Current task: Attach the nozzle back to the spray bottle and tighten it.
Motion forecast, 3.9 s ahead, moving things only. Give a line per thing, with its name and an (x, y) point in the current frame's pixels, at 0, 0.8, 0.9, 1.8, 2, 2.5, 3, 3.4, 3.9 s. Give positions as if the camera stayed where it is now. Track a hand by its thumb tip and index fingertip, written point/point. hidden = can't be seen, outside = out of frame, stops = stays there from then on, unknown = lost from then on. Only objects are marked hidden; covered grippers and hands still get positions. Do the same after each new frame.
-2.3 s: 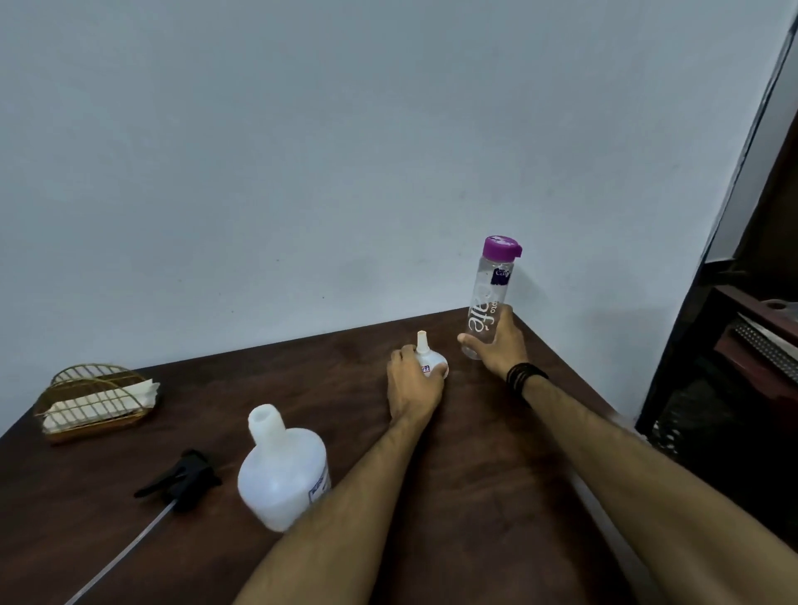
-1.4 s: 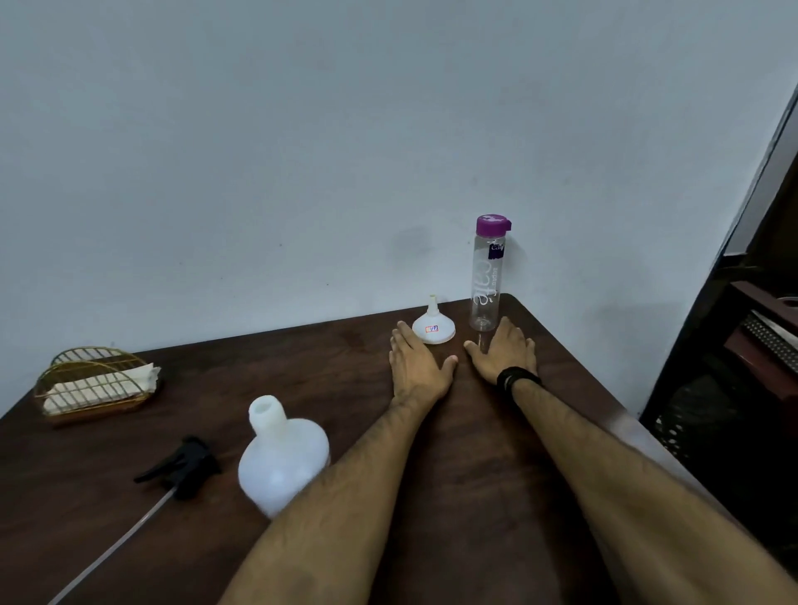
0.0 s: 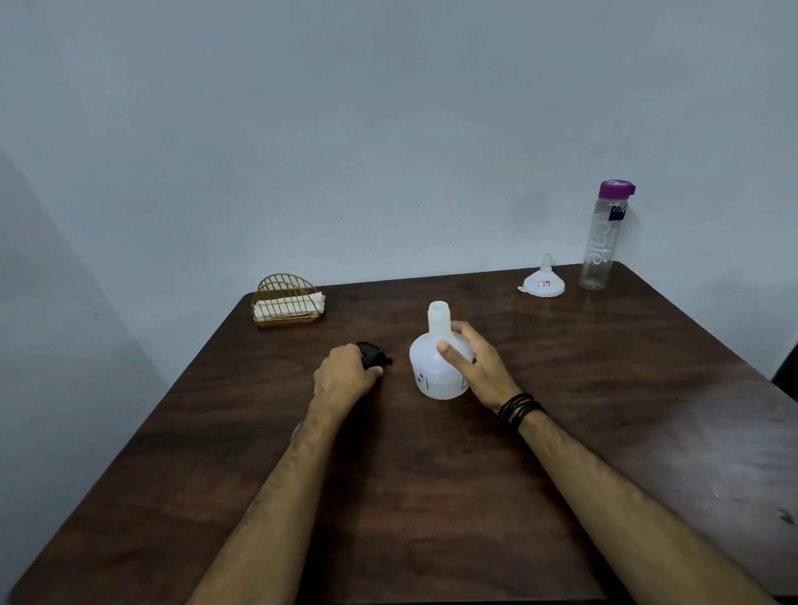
black spray nozzle with tube: (370, 357) (389, 156) (388, 152) (400, 170) (425, 225) (443, 281) (442, 285) (448, 295) (447, 292)
left hand: (381, 369)/(360, 364) (388, 168)/(403, 171) (390, 166)/(403, 167) (407, 185)/(418, 191) (431, 240)/(435, 241) (453, 301)/(447, 288) (454, 304)/(453, 294) (431, 304)/(441, 304) (426, 302)/(436, 303)
right hand: (440, 342)/(439, 329) (440, 306)/(437, 294) (445, 302)/(435, 293) (441, 295)/(438, 295) (434, 304)/(432, 301) (431, 326)/(429, 309) (429, 330)/(430, 318) (425, 331)/(432, 311) (423, 334)/(429, 320)

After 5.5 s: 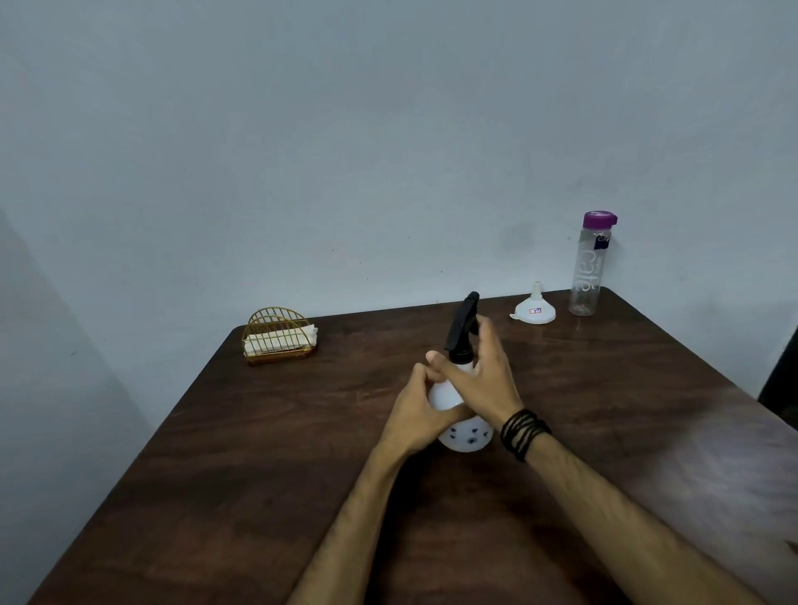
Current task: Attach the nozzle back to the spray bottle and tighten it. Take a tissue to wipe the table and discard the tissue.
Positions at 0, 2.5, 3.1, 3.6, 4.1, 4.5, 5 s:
white spray bottle: (463, 410) (583, 460) (525, 448) (305, 424) (190, 455) stops
black spray nozzle with tube: (464, 329) hidden hidden (259, 344) (143, 385) (138, 391) (138, 391)
left hand: (478, 404)/(448, 377) (611, 432)/(555, 432) (555, 435)/(514, 437) (339, 426)/(288, 407) (238, 444)/(152, 444) (323, 436)/(285, 402) (315, 394)/(285, 381)

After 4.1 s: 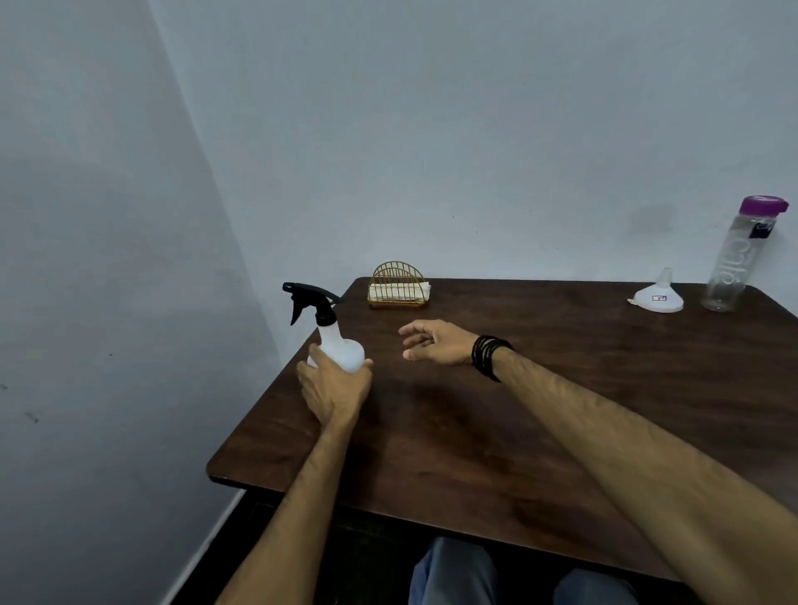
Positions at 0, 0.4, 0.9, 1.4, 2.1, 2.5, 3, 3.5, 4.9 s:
white tissue: hidden hidden hidden hidden hidden (412, 281) (441, 262) (465, 326) (516, 361)
left hand: (372, 361)/(311, 348) (439, 369)/(410, 336) (430, 338)/(403, 325) (429, 339)/(403, 324) (428, 340)/(402, 324) (428, 339)/(401, 324) (428, 338)/(401, 325) (471, 319)/(472, 326) (465, 342)/(467, 336)
right hand: (402, 358)/(400, 335) (432, 354)/(433, 329) (441, 308)/(441, 289) (429, 281)/(430, 280) (419, 282)/(422, 280) (426, 270)/(424, 274) (448, 233)/(450, 232) (460, 285)/(464, 287) (529, 346)/(531, 340)

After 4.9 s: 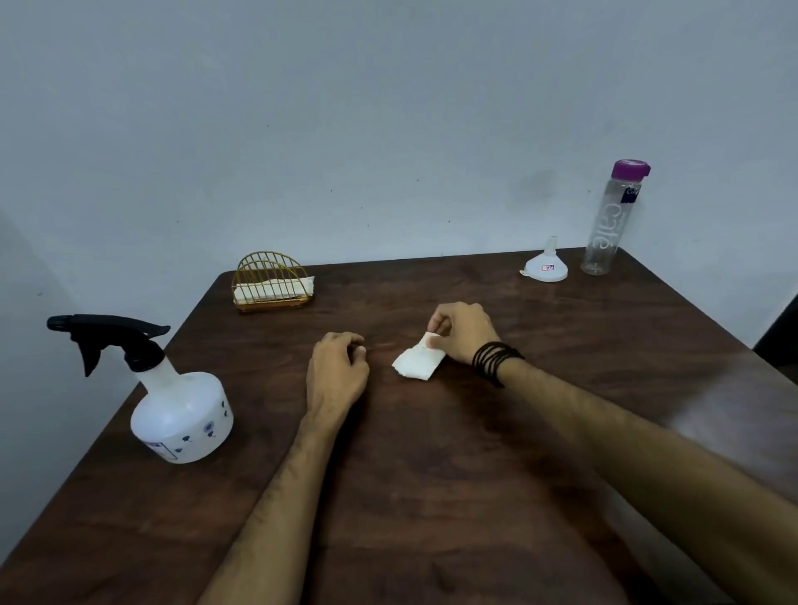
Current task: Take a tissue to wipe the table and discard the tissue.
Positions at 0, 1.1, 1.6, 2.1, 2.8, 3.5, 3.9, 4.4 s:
white tissue: (419, 359) (361, 343) (375, 372) (378, 345) (378, 363) (382, 324) (390, 363) (439, 355)
left hand: (359, 347)/(361, 338) (343, 351)/(327, 330) (337, 355)/(317, 332) (337, 355)/(316, 332) (338, 355)/(317, 332) (337, 355)/(317, 333) (349, 351)/(324, 327) (368, 359)/(349, 333)
right hand: (432, 340)/(432, 333) (372, 343)/(357, 339) (384, 367)/(372, 370) (389, 343)/(377, 340) (390, 358)/(376, 360) (381, 322)/(380, 321) (401, 360)/(389, 357) (457, 353)/(440, 349)

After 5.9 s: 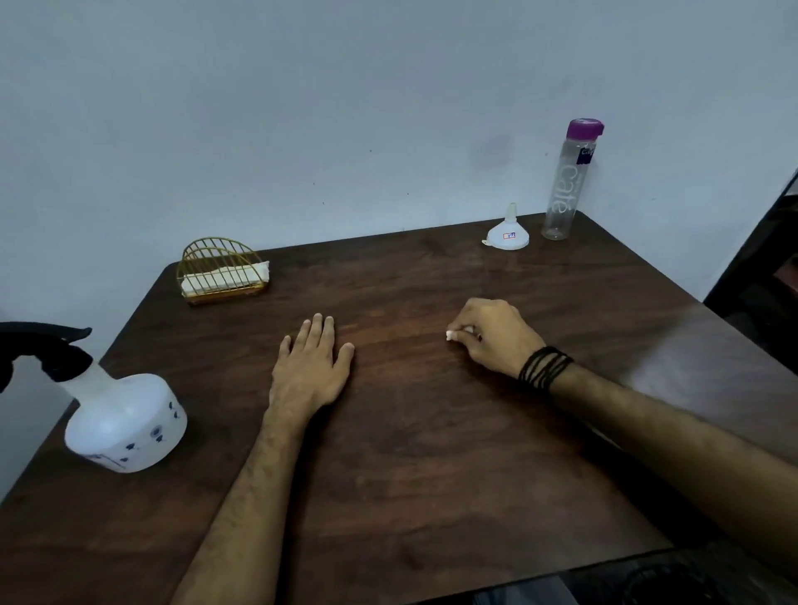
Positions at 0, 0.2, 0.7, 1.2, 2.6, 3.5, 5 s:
white tissue: (451, 336) (480, 293) (511, 314) (471, 328) (335, 313) (373, 290) (424, 298)
left hand: (346, 341)/(325, 314) (346, 342)/(324, 314) (347, 341)/(324, 316) (348, 340)/(323, 315) (289, 346)/(265, 327) (296, 343)/(265, 328) (326, 336)/(297, 315)
right hand: (452, 334)/(450, 336) (484, 293)/(478, 296) (508, 316)/(507, 317) (473, 331)/(470, 332) (336, 315)/(335, 315) (378, 290)/(374, 293) (426, 299)/(423, 303)

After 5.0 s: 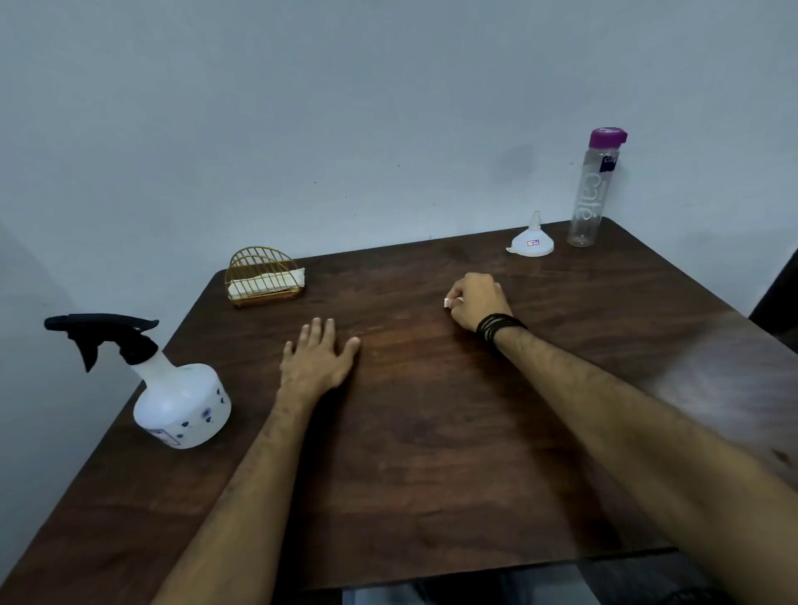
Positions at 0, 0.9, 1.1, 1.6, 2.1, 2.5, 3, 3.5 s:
white tissue: (448, 303) (368, 308) (335, 332) (404, 314) (389, 366) (454, 322) (553, 347) outside
left hand: (355, 337)/(329, 317) (317, 340)/(298, 323) (317, 341)/(297, 323) (323, 341)/(300, 326) (358, 347)/(329, 330) (406, 351)/(382, 327) (509, 378)/(481, 342) outside
right hand: (449, 303)/(447, 307) (370, 308)/(366, 312) (335, 329)/(333, 333) (409, 314)/(405, 320) (384, 356)/(380, 355) (463, 312)/(454, 311) (559, 342)/(554, 332) outside

